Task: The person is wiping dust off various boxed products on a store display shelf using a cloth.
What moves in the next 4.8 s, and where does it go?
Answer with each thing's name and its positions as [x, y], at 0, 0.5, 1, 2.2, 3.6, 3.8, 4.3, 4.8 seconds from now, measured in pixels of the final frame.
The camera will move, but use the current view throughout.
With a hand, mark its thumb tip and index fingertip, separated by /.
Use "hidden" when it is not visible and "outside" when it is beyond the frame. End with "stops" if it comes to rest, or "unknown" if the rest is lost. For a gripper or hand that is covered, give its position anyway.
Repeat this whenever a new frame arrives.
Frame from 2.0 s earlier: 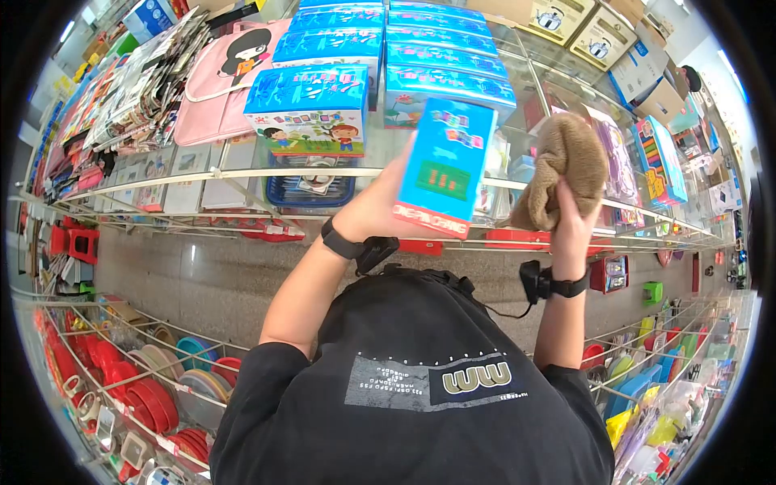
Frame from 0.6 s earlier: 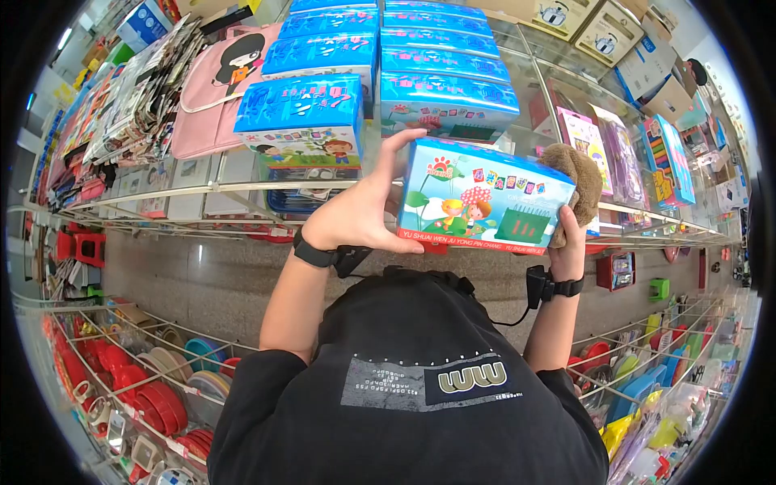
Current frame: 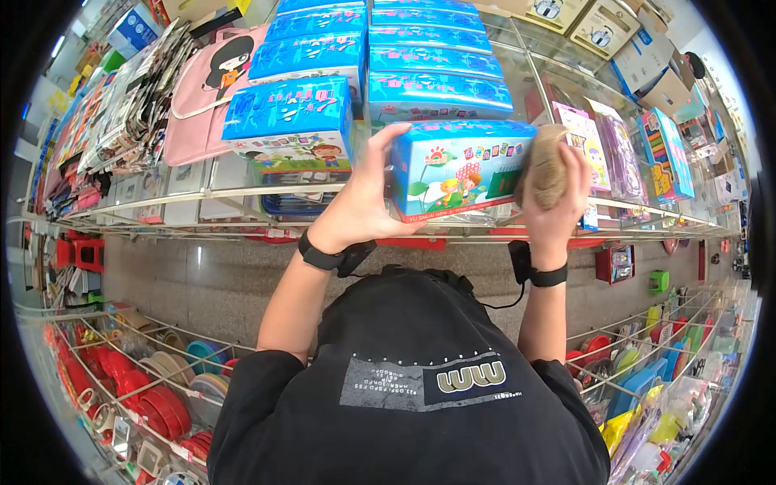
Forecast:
blue cartoon-printed box: [464, 170] [484, 158] [466, 164] [476, 160] [517, 162] [520, 168] [553, 176] [520, 179]
brown cloth: [546, 167] [407, 189] [540, 169] [450, 225] [552, 213] [570, 221] [528, 223] [586, 183]
left hand: [424, 223]/[401, 123] [425, 212]/[403, 121] [427, 216]/[401, 118] [440, 222]/[414, 121] [471, 196]/[460, 135] [469, 197]/[467, 141] [497, 213]/[509, 175] [467, 203]/[474, 167]
right hand: [532, 176]/[558, 143] [403, 210]/[381, 178] [525, 177]/[553, 148] [437, 244]/[440, 208] [539, 220]/[555, 186] [558, 233]/[576, 199] [523, 242]/[533, 205] [579, 192]/[596, 163]

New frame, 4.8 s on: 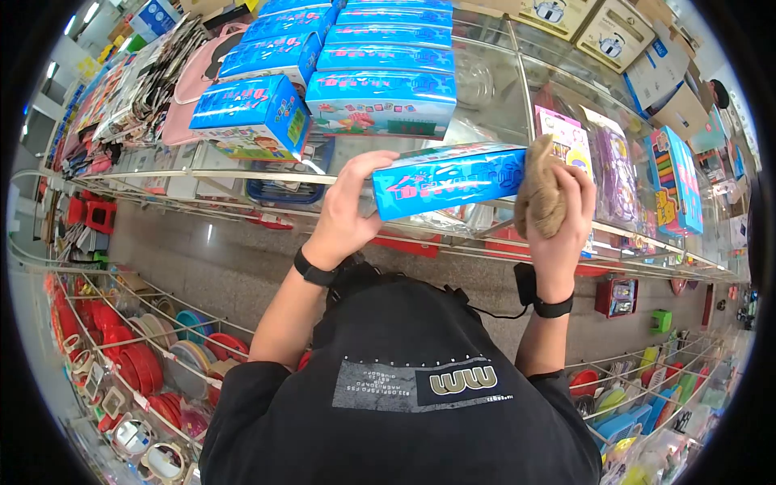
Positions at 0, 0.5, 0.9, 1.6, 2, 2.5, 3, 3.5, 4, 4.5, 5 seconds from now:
blue cartoon-printed box: [451, 179] [440, 178] [440, 178] [438, 173] [434, 186] [423, 193] [448, 226] [462, 208] [489, 198] [482, 183] [437, 177]
brown cloth: [540, 190] [536, 213] [534, 211] [539, 221] [538, 217] [516, 218] [496, 270] [504, 264] [532, 242] [510, 248] [487, 245]
left hand: [392, 201]/[387, 161] [379, 192]/[371, 127] [409, 204]/[423, 138] [460, 210]/[498, 162] [431, 205]/[449, 152] [432, 215]/[426, 180] [442, 252]/[449, 229] [445, 251]/[495, 247] [432, 259]/[468, 208] [429, 229]/[427, 164] [412, 212]/[415, 164]
right hand: [532, 202]/[553, 167] [521, 219]/[543, 188] [519, 217]/[538, 186] [523, 229]/[557, 204] [511, 228]/[555, 197] [501, 226]/[531, 200] [510, 224]/[490, 210] [520, 247]/[481, 230] [508, 264]/[518, 212] [461, 259]/[520, 205] [451, 263]/[488, 224]

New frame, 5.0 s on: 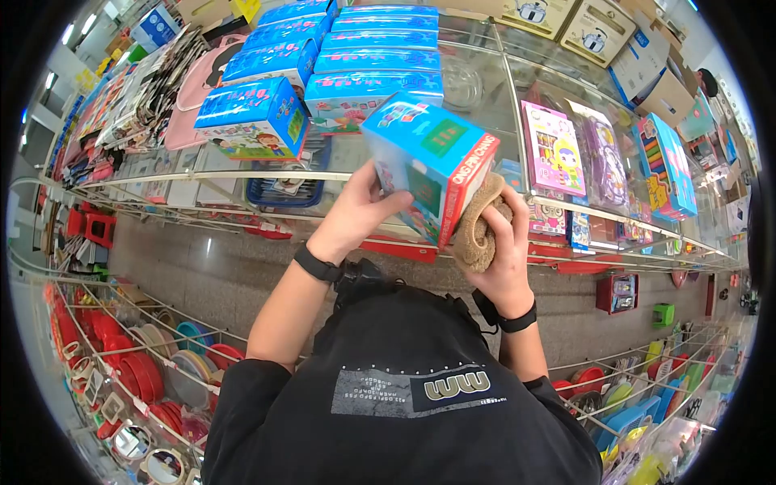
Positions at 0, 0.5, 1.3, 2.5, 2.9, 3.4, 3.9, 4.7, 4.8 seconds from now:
blue cartoon-printed box: [428, 164] [391, 205] [371, 219] [343, 170] [343, 132] [359, 133] [384, 137] [375, 128] [369, 127]
brown cloth: [479, 224] [513, 213] [459, 219] [464, 200] [465, 186] [488, 172] [459, 188] [437, 189] [427, 188]
left hand: [406, 197]/[407, 154] [389, 218]/[388, 181] [370, 209]/[373, 180] [330, 202]/[331, 174] [319, 172]/[306, 124] [342, 155]/[357, 93] [383, 159]/[377, 96] [364, 146]/[367, 104] [358, 143]/[362, 105]
right hand: [445, 246]/[478, 201] [477, 233]/[521, 185] [446, 240]/[450, 199] [454, 210]/[471, 176] [449, 187]/[470, 156] [481, 184]/[495, 130] [454, 201]/[460, 119] [428, 198]/[447, 125] [420, 198]/[441, 121]

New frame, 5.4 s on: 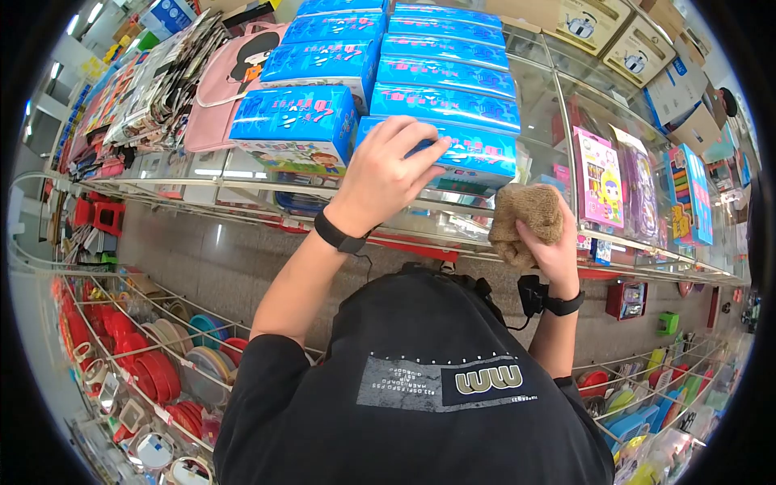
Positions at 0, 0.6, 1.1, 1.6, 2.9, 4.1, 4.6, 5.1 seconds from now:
blue cartoon-printed box: [445, 107] [445, 107] [454, 108] [462, 110] [615, 172] [593, 198] [591, 185] [590, 189]
brown cloth: [525, 221] [550, 172] [537, 170] [545, 179] [622, 296] [590, 296] stops
left hand: [435, 170]/[448, 144] [424, 140]/[422, 106] [384, 98]/[380, 93] [386, 96]/[384, 80] [589, 196]/[607, 123] [601, 191]/[612, 131] [597, 227]/[606, 177] [578, 235]/[581, 183]
right hand: [514, 223]/[526, 184] [544, 169]/[549, 128] [528, 166]/[519, 119] [534, 173]/[530, 122] [638, 291]/[650, 238] [587, 302]/[590, 238] stops

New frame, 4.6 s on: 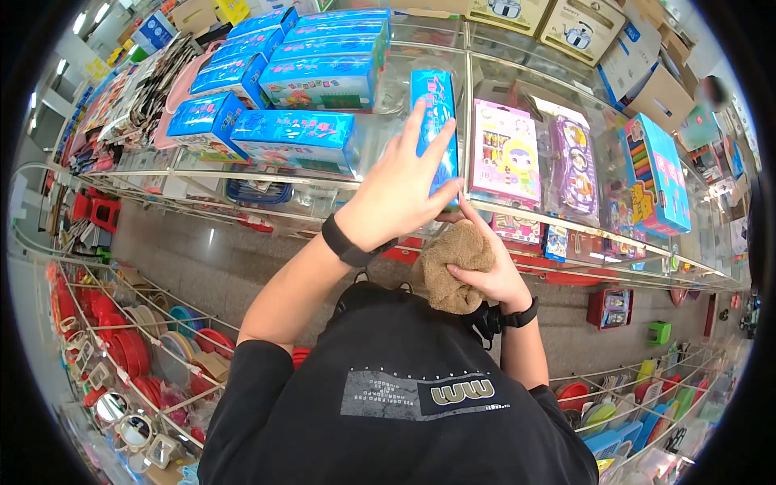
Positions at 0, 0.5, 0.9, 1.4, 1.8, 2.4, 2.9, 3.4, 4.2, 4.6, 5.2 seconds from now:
blue cartoon-printed box: [434, 136] [432, 141] [420, 155] [435, 162] [459, 174] [446, 168] [445, 164] [448, 161] [456, 159] [456, 154] [453, 147]
brown cloth: [453, 266] [460, 265] [472, 226] [512, 232] [500, 245] [484, 233] [454, 248] [451, 235] [456, 231] stops
left hand: [457, 185]/[454, 125] [427, 194]/[416, 135] [379, 204]/[394, 148] [378, 207]/[398, 144] [382, 182]/[428, 141] [374, 182]/[421, 146] [376, 176]/[421, 137] [408, 178]/[424, 133] [402, 157]/[415, 126] [402, 146]/[433, 114] [418, 160]/[430, 113]
right hand: [447, 271]/[455, 195] [452, 273]/[461, 195] [463, 230]/[486, 147] [504, 231]/[541, 164] [495, 240]/[536, 180] [473, 240]/[484, 198] [448, 250]/[470, 196] [448, 235]/[466, 187] [456, 238]/[466, 194] [454, 228]/[467, 184] [449, 231]/[466, 164]

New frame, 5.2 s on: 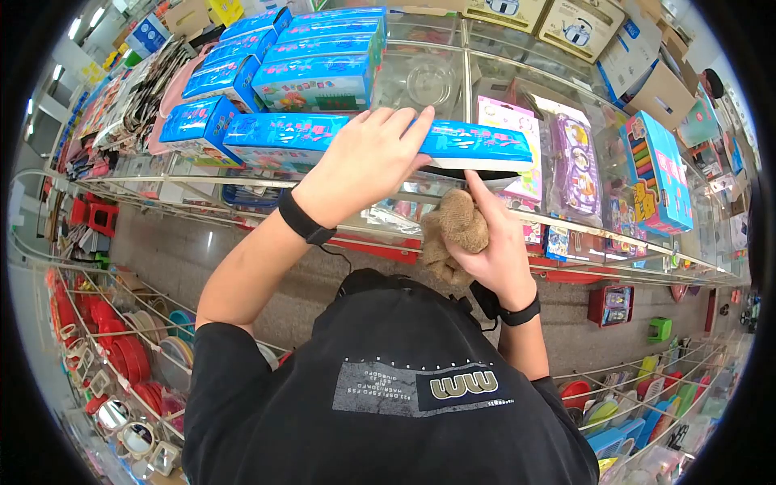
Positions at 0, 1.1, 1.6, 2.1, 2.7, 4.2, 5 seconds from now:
blue cartoon-printed box: [453, 150] [441, 155] [441, 159] [453, 156] [451, 151] [469, 164] [417, 200]
brown cloth: [453, 233] [442, 248] [442, 251] [444, 243] [444, 234] [502, 233] [556, 265]
left hand: [417, 164]/[428, 114] [421, 101]/[414, 96] [430, 130]/[421, 116] [426, 172]/[463, 125] [437, 176]/[464, 122] [419, 206]/[400, 129] [371, 235]/[351, 175]
right hand: [450, 237]/[467, 167] [436, 256]/[449, 195] [437, 255]/[450, 197] [439, 246]/[452, 184] [440, 238]/[460, 167] [504, 226]/[541, 174] [572, 275]/[601, 240]

